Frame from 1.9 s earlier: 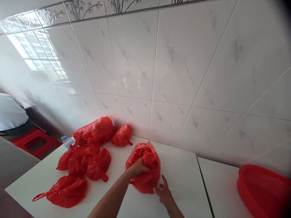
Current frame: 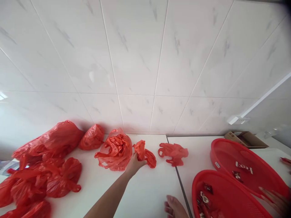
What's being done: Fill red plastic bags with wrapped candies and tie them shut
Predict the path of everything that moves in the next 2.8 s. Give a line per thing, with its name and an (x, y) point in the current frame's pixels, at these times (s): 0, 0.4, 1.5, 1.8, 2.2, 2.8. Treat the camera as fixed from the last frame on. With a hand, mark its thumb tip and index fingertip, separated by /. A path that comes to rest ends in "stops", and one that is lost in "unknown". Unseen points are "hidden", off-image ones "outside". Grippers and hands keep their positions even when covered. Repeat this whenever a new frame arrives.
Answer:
red plastic bag: (140, 150) (153, 188) (157, 201) (158, 201) (150, 207) (159, 212)
left hand: (146, 161)/(143, 156) (148, 197)/(151, 182) (136, 201)/(135, 198) (140, 209)/(138, 203) outside/(135, 211) (143, 196)/(143, 200)
right hand: (166, 194)/(166, 197) (155, 191)/(154, 187) (178, 198)/(176, 196) (172, 206)/(171, 198) (161, 205)/(159, 205) (176, 193)/(170, 189)

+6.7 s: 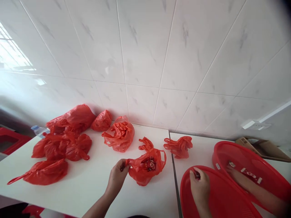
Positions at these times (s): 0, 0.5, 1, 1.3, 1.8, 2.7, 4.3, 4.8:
red plastic bag: (145, 168) (146, 168) (142, 170) (144, 186) (141, 183) (140, 184) (79, 164) (79, 164)
left hand: (129, 164)/(130, 165) (131, 168)/(132, 168) (127, 160)/(127, 163) (133, 172)/(135, 172) (136, 180)/(140, 174) (139, 170)/(135, 175) (104, 153)/(107, 149) (144, 145)/(145, 138)
right hand: (191, 170)/(192, 168) (160, 155)/(163, 154) (164, 151)/(162, 156) (136, 173)/(136, 176) (136, 163)/(139, 171) (147, 169)/(140, 165) (170, 173)/(169, 172) unknown

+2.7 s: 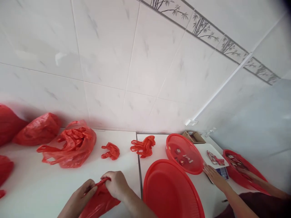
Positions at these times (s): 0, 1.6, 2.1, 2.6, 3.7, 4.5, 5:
red plastic bag: (100, 201) outside stops
red plastic bag: (111, 151) (111, 151) (111, 152) (113, 182) (107, 179) (109, 180) (101, 182)
round red plastic basket: (184, 153) (184, 153) (184, 153) (184, 153) (184, 153) (184, 153) (159, 147)
handful of wrapped candies: hidden hidden hidden (165, 151) (165, 151) (165, 151) (155, 152)
red and gold wrapped candy: hidden hidden hidden (156, 143) (156, 143) (156, 143) (146, 142)
left hand: (99, 185)/(93, 193) (41, 177)/(49, 171) (108, 154)/(110, 145) (110, 183)/(107, 187) (77, 177)/(74, 181) (90, 173)/(89, 177) (90, 174)/(90, 178)
right hand: (109, 180)/(100, 178) (134, 176)/(134, 175) unknown

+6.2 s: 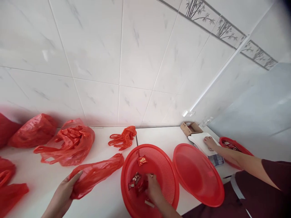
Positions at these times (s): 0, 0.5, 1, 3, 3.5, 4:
handful of wrapped candies: hidden (135, 181) hidden (89, 169) (80, 174) (71, 180)
red and gold wrapped candy: (142, 160) (142, 160) (142, 160) (142, 160) (136, 168) hidden

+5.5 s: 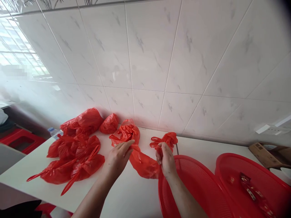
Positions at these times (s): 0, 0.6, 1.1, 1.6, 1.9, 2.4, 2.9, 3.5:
red plastic bag: (145, 163) (146, 170) (152, 177) (161, 182) (156, 179) (160, 182) (162, 183) (155, 172)
left hand: (130, 148)/(133, 141) (138, 147)/(141, 138) (156, 161)/(158, 161) (153, 152)/(150, 159) (154, 153)/(149, 159) (159, 164)/(154, 168) (156, 169)/(153, 172) (145, 174)/(142, 168)
right hand: (163, 142)/(158, 149) (146, 152)/(144, 164) unknown

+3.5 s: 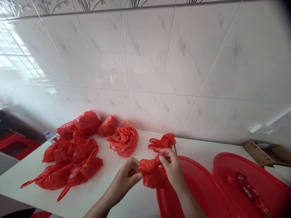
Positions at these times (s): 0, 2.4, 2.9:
red plastic bag: (153, 173) (103, 148) (103, 148)
red plastic bag: (164, 142) (157, 167) (157, 169)
left hand: (144, 176)/(141, 170) (155, 161)/(156, 162) (135, 163)/(132, 167)

